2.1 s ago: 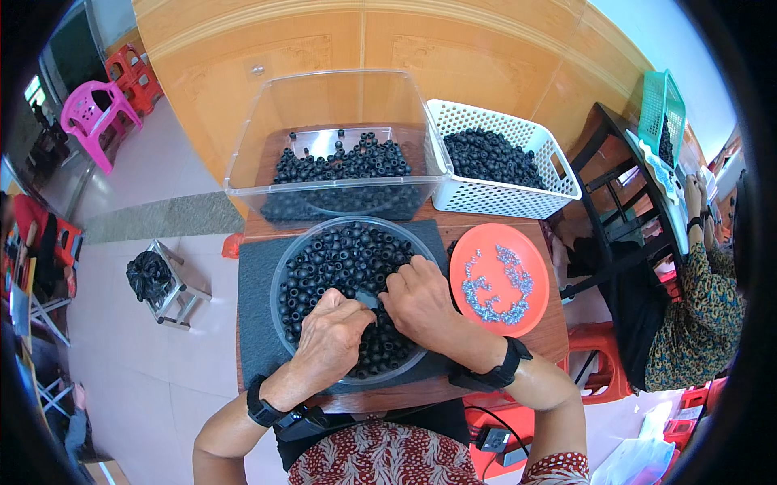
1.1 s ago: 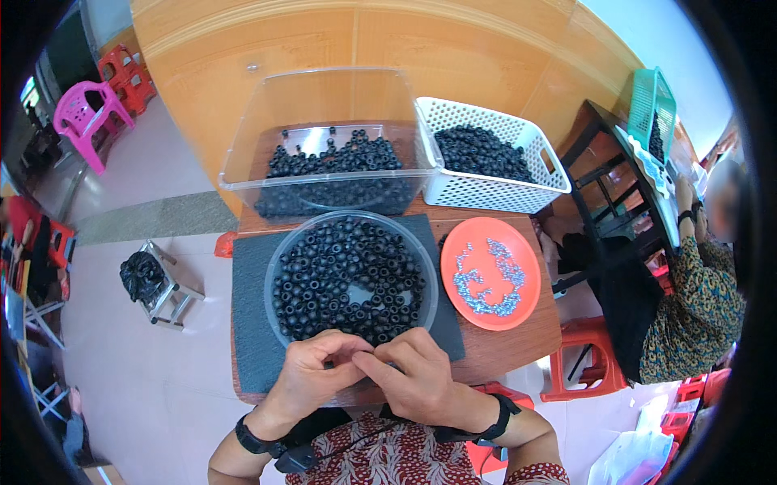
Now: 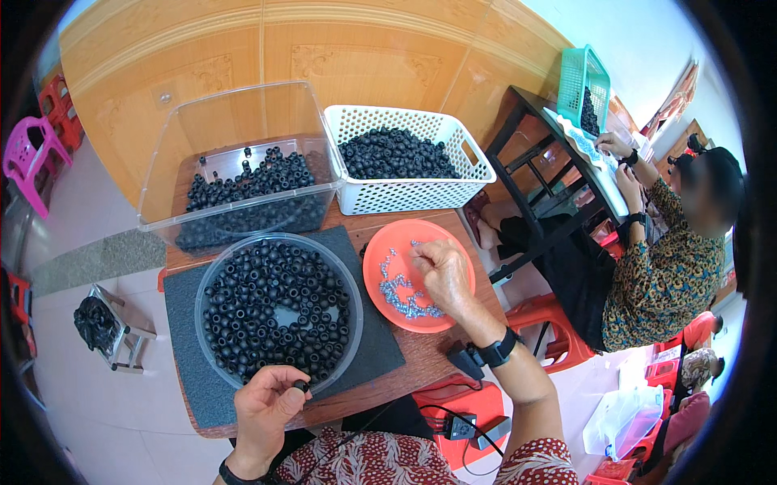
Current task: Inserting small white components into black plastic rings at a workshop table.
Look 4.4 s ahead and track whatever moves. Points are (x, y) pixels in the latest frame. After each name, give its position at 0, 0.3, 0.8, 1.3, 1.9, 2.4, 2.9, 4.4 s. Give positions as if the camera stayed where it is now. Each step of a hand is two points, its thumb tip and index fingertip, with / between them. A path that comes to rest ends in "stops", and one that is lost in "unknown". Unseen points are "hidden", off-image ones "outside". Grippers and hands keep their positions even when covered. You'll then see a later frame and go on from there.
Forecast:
black plastic ring: (301, 386) (304, 386) (305, 389) (306, 390) (305, 390) (305, 390) (306, 388) (300, 360)
left hand: (302, 388)/(298, 377) (304, 392)/(300, 378) (305, 395)/(303, 378) (304, 393)/(302, 380) (304, 396)/(303, 381) (304, 393)/(302, 380) (305, 394)/(303, 379) (294, 359)/(297, 349)
right hand: (416, 260)/(415, 252) (398, 262)/(392, 256) (416, 267)/(409, 259) (412, 269)/(400, 259) (408, 267)/(409, 263) (407, 268)/(403, 260) (398, 267)/(402, 267) (352, 329)/(350, 329)

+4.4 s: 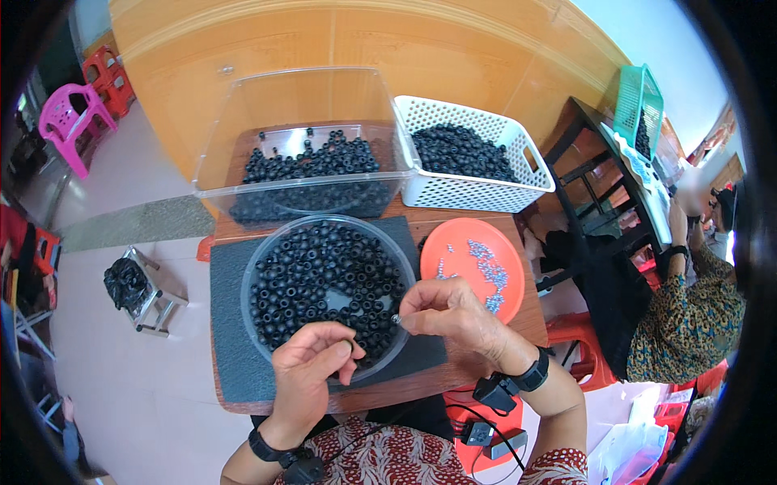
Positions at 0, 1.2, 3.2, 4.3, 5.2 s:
black plastic ring: (350, 346) hidden (316, 367) (311, 362) (312, 362)
small silvery-white component: (396, 319) (359, 314) hidden hidden hidden
left hand: (344, 344)/(348, 334) (322, 313)/(324, 310) (313, 373)/(322, 360) (305, 367)/(316, 355) (305, 366)/(315, 356)
right hand: (407, 321)/(404, 320) (371, 324)/(373, 314) (390, 293)/(393, 282) (394, 309)/(364, 297) (368, 299)/(375, 292)

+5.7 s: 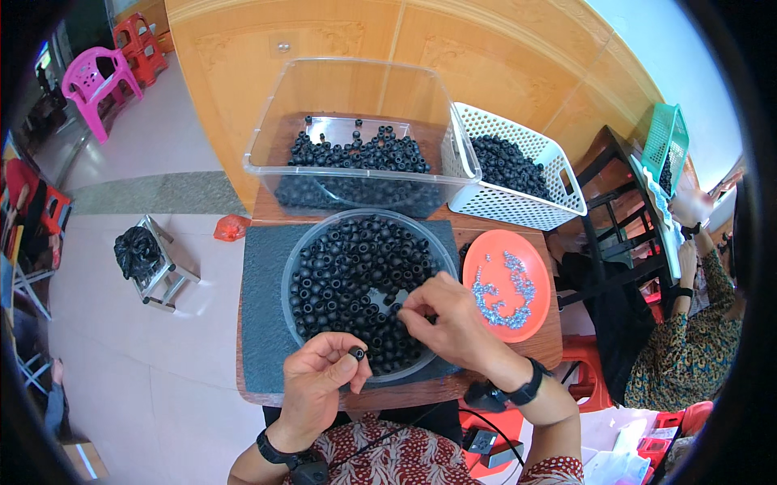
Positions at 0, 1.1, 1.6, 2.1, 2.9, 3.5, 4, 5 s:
black plastic ring: (357, 353) (378, 348) (388, 355) (393, 357) (390, 354) (397, 354) (401, 361) hidden
small black plastic insert: (396, 309) (390, 354) (400, 358) (401, 355) hidden hidden hidden hidden
left hand: (354, 356)/(358, 345) (375, 354)/(379, 337) (384, 361)/(386, 344) (391, 365)/(392, 347) (387, 357)/(392, 343) (387, 355)/(394, 343) (400, 362)/(405, 352) (410, 372)/(416, 365)
right hand: (405, 316)/(412, 311) (397, 359)/(397, 345) (407, 363)/(403, 348) (410, 359)/(408, 350) (404, 357)/(405, 347) (403, 366)/(412, 342) (415, 375)/(415, 354) (426, 384)/(439, 385)

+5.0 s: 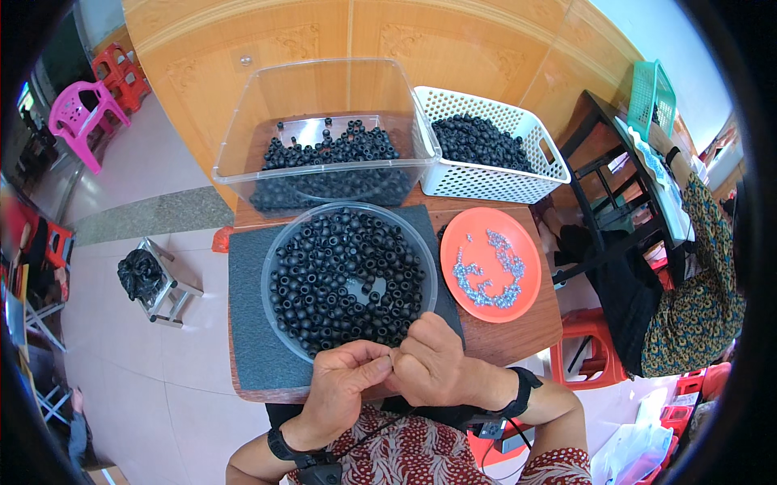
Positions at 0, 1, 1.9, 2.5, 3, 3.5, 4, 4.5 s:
black plastic ring: hidden hidden hidden (373, 286) (375, 353) (375, 358) (377, 364) (378, 370)
left hand: (388, 360)/(396, 354) (357, 296)/(371, 283) (354, 301)/(372, 293) (361, 298)/(368, 283) (378, 357)/(380, 340) (373, 360)/(378, 348) (372, 363)/(380, 355) (374, 369)/(380, 357)
right hand: (408, 372)/(417, 372) (478, 153)/(487, 122) (488, 249)/(479, 239) (490, 250)/(479, 240) (508, 241)/(502, 238) (508, 246)/(502, 237) (495, 256)/(486, 245) (497, 267)/(494, 256)

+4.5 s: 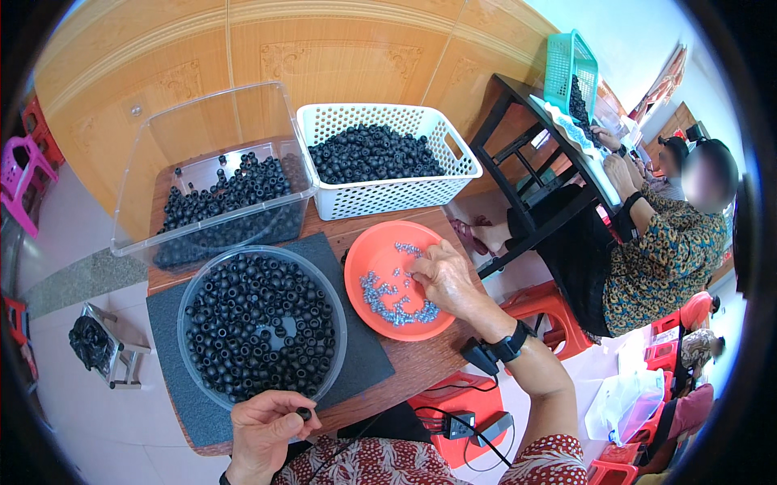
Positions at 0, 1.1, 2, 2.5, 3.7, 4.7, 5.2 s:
small silvery-white component: hidden hidden hidden (340, 326) (288, 362) stops
right hand: (417, 277)/(412, 268) (408, 274)/(404, 268) (407, 273)/(408, 267) (352, 327)/(357, 318) (295, 367)/(296, 359) stops

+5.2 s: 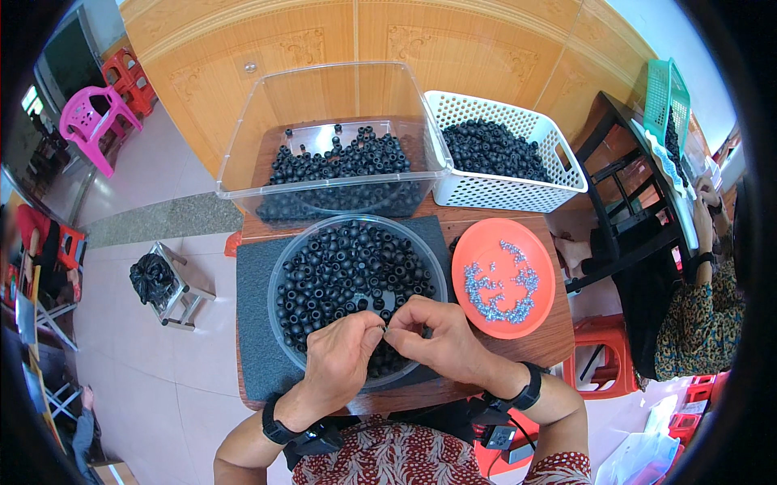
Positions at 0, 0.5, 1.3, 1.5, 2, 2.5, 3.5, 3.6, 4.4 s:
black plastic ring: hidden hidden (355, 342) (364, 335) (360, 341) (361, 349) (372, 350) (371, 349) (368, 365)
small silvery-white component: (385, 329) (392, 321) (396, 328) (395, 329) (387, 344) (380, 352) hidden hidden hidden
left hand: (383, 330)/(377, 324) (374, 306)/(378, 308) (353, 313)/(378, 316) (360, 331)/(378, 315) (349, 339)/(366, 331) (344, 337)/(365, 334) (363, 350)/(380, 341) (364, 351)/(380, 341) (360, 369)/(371, 358)
right hand: (389, 339)/(394, 333) (399, 326)/(403, 319) (404, 332)/(408, 327) (404, 333)/(406, 329) (398, 347)/(401, 343) (391, 355)/(393, 349) (392, 367)/(383, 347) (392, 367)/(383, 346) (384, 291)/(366, 280)

